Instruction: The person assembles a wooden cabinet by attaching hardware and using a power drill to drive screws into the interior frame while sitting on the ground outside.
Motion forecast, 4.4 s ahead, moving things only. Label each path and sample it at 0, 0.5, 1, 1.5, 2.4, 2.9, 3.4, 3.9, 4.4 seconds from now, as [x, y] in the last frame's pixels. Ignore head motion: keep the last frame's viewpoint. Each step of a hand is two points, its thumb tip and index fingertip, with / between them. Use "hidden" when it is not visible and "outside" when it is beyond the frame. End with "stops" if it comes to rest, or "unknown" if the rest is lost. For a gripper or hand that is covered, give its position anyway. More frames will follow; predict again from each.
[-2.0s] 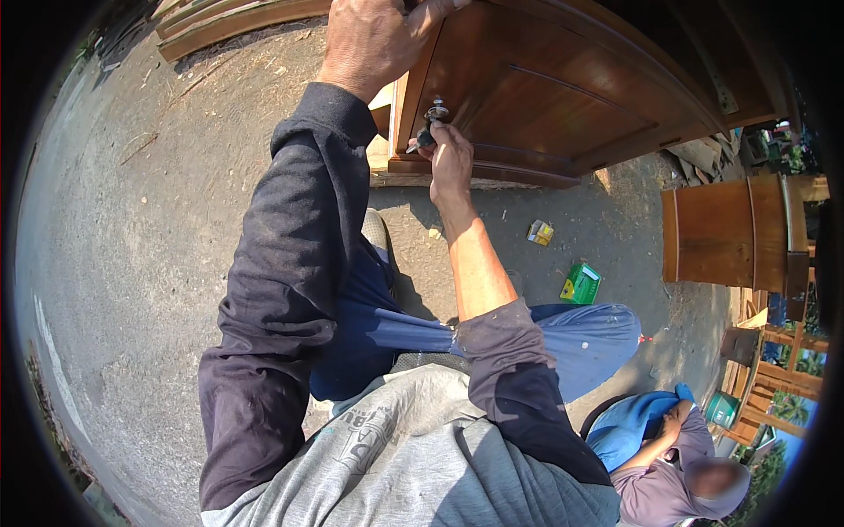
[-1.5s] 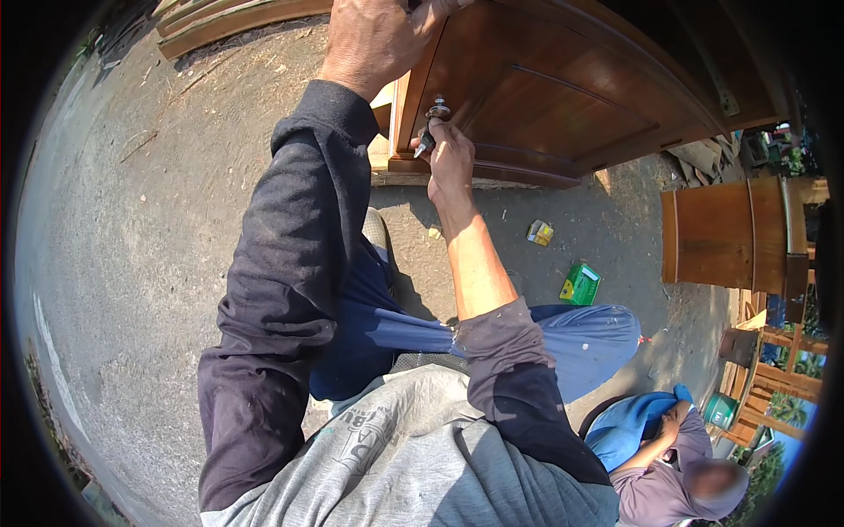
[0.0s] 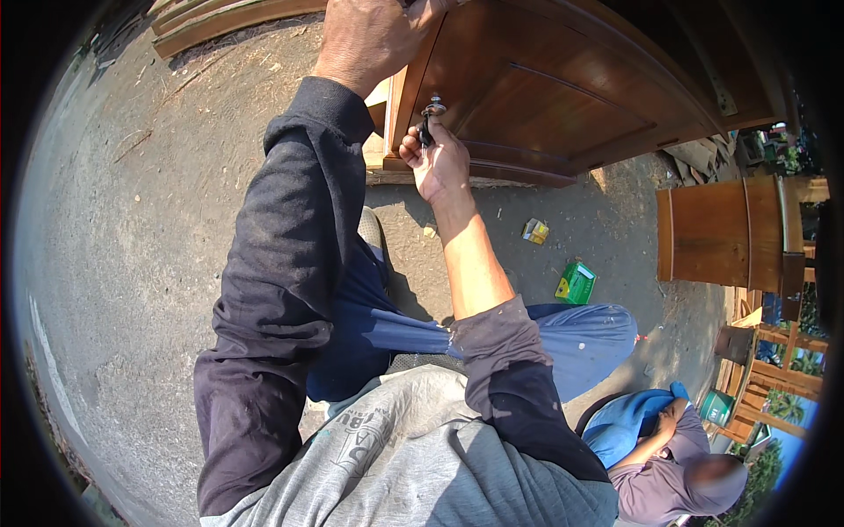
wooden cabinet door: [543, 96] [546, 100] [619, 270] [656, 245] [670, 191] stops
green cordless drill: hidden hidden hidden [601, 356] [557, 375] [542, 299] [513, 293] [513, 294] [522, 322]
screwdriver bit: hidden hidden hidden hidden hidden hidden [491, 236] [498, 233] [539, 273]
left hand: outside outside [381, 110]/[357, 91] [422, 184]/[409, 171] [493, 259]/[478, 253] [541, 241]/[532, 253] [513, 245]/[512, 251] [511, 238]/[511, 248] [554, 280]/[547, 276]
right hand: [435, 118]/[421, 125] [428, 121]/[444, 112] [557, 355]/[555, 336] [675, 328]/[671, 317] [547, 380]/[556, 386] [525, 309]/[539, 298] [510, 299]/[534, 274] [510, 302]/[530, 275] [518, 336]/[538, 315]

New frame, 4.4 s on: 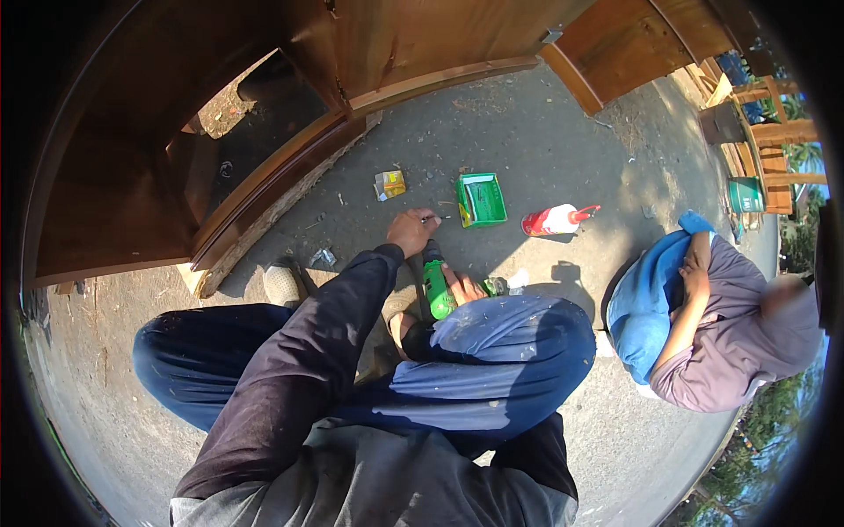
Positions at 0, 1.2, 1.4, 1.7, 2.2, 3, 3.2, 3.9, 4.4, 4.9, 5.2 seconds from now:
green cordless drill: [438, 286] [366, 284] [365, 274] [338, 274] [313, 321] [293, 326] [288, 326] [260, 289] [257, 272] [242, 261] [234, 264]
screwdriver bit: [427, 219] [473, 249] hidden hidden hidden hidden hidden hidden hidden hidden hidden
twist drill bit: hidden hidden hidden [504, 180] [300, 247] [262, 238] [249, 236] [162, 206] hidden hidden hidden
left hand: [438, 221]/[432, 219] [378, 288]/[377, 263] [365, 289]/[363, 260] [327, 303]/[325, 260] [328, 329]/[300, 239] [308, 316]/[273, 230] [302, 311]/[264, 224] [170, 216]/[187, 210] [174, 201]/[190, 207] [162, 216]/[177, 220] [154, 223]/[168, 226]
right hand: [445, 303]/[447, 269] [479, 187]/[481, 192] [484, 198]/[485, 199] [508, 193]/[504, 178] [303, 238]/[295, 205] [259, 226]/[252, 192] [251, 232]/[245, 198] [284, 284]/[250, 250] [265, 304]/[225, 247] [251, 302]/[208, 236] [240, 294]/[197, 234]

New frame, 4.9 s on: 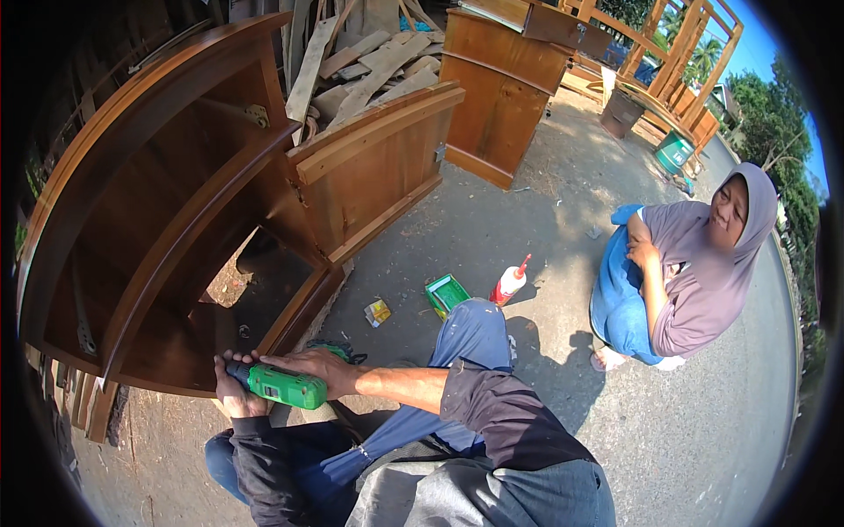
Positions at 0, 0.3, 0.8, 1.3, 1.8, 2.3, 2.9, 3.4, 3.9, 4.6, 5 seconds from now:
green cordless drill: [283, 385] [275, 387] [279, 369] [249, 325] [237, 330] [239, 333] stops
left hand: [215, 355]/[229, 356] [208, 361]/[221, 362] [221, 359]/[229, 360] [210, 357]/[212, 352] [202, 364]/[202, 355] stops
right hand: [300, 403]/[264, 355] [291, 400]/[253, 357] [282, 380]/[250, 350] [250, 324]/[248, 333] [234, 323]/[235, 342] [234, 325]/[237, 345] [235, 328]/[237, 347] [236, 338]/[239, 351] [237, 337]/[240, 350] [239, 341]/[242, 354] [240, 344]/[243, 355]

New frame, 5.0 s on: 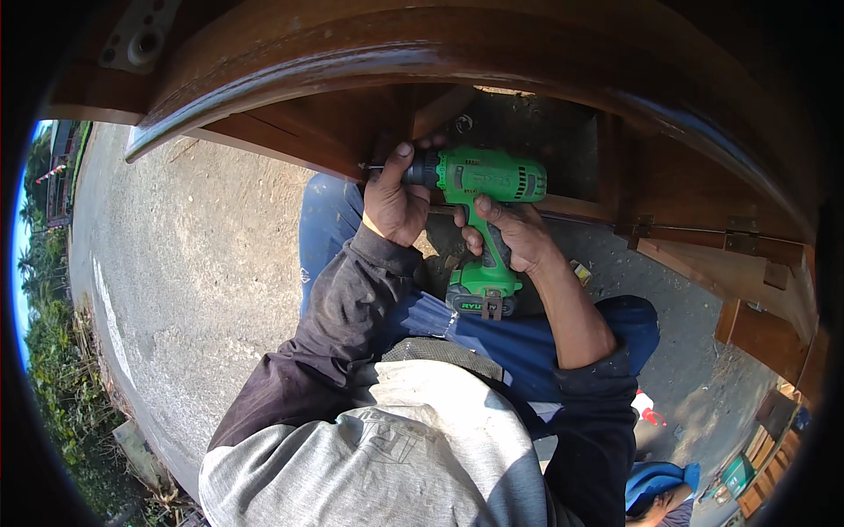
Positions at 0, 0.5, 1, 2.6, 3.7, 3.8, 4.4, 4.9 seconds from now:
left hand: [407, 147]/[405, 134] [404, 148]/[407, 138] [398, 148]/[403, 136] [407, 159]/[413, 125] [400, 152]/[389, 117] stops
right hand: [481, 200]/[459, 192] [479, 201]/[458, 194] [475, 203]/[454, 196] [500, 202]/[460, 186] [492, 197]/[459, 182] stops

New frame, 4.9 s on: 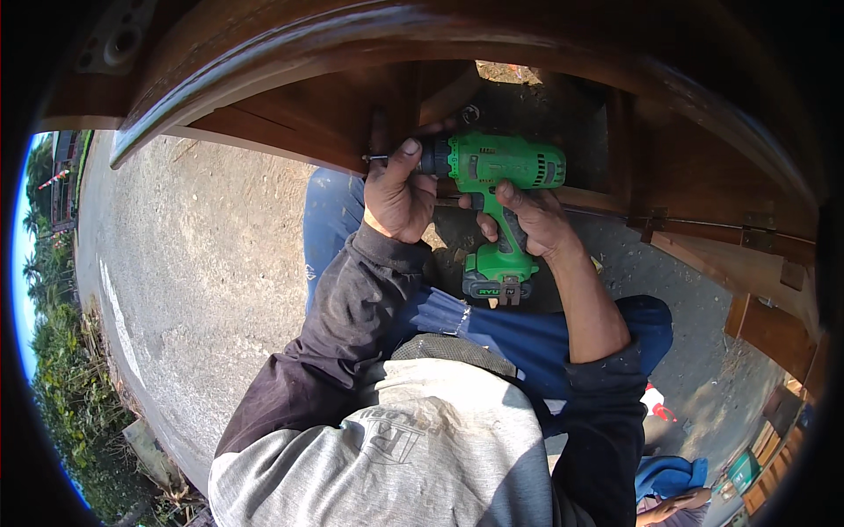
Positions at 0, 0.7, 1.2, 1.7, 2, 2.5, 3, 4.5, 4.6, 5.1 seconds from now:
left hand: [407, 142]/[392, 105] [407, 143]/[395, 108] [400, 141]/[399, 112] [398, 142]/[410, 119] [398, 141]/[414, 122] [393, 141]/[416, 123] [399, 145]/[418, 125] [409, 147]/[413, 118] stops

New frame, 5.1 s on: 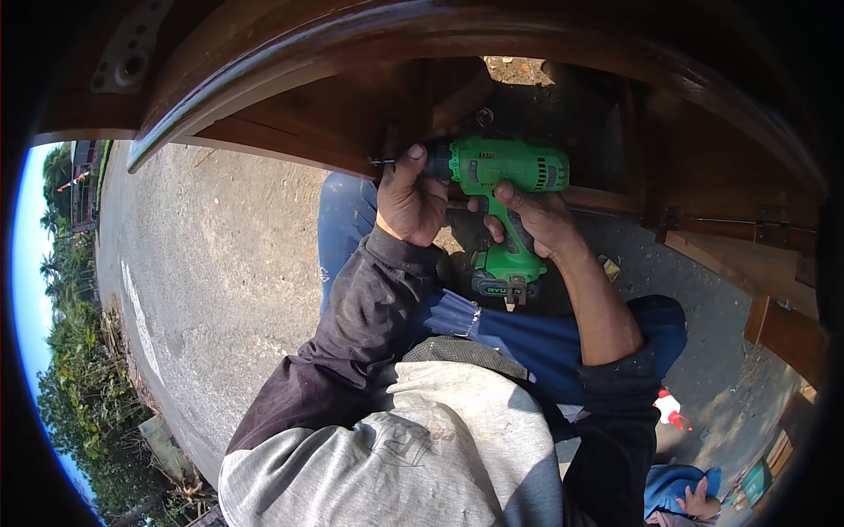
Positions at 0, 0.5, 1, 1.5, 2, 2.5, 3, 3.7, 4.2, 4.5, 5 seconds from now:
green cordless drill: [505, 175] [505, 178] [504, 179] [502, 182] [499, 182] [497, 178] [484, 159] [568, 176] [542, 190] [508, 194] [499, 187]
twist drill bit: [384, 162] [385, 162] [385, 163] [385, 164] [384, 162] hidden hidden [445, 115] [434, 141] [396, 165] [388, 162]
left hand: [417, 148]/[419, 118] [416, 146]/[425, 122] [416, 148]/[427, 125] [415, 148]/[432, 132] [412, 146]/[428, 130] [404, 150]/[425, 127] [379, 155]/[421, 123] [391, 198]/[370, 146] [455, 220]/[452, 197] [407, 179]/[425, 170] [408, 168]/[423, 161]
right hand: [503, 183]/[476, 176] [496, 195]/[476, 188] [493, 197]/[476, 194] [490, 201]/[471, 195] [484, 206]/[467, 198] [472, 211]/[468, 204] [447, 197]/[453, 179] [589, 191]/[537, 164] [553, 193]/[513, 182] [519, 199]/[478, 192] [505, 191]/[469, 189]

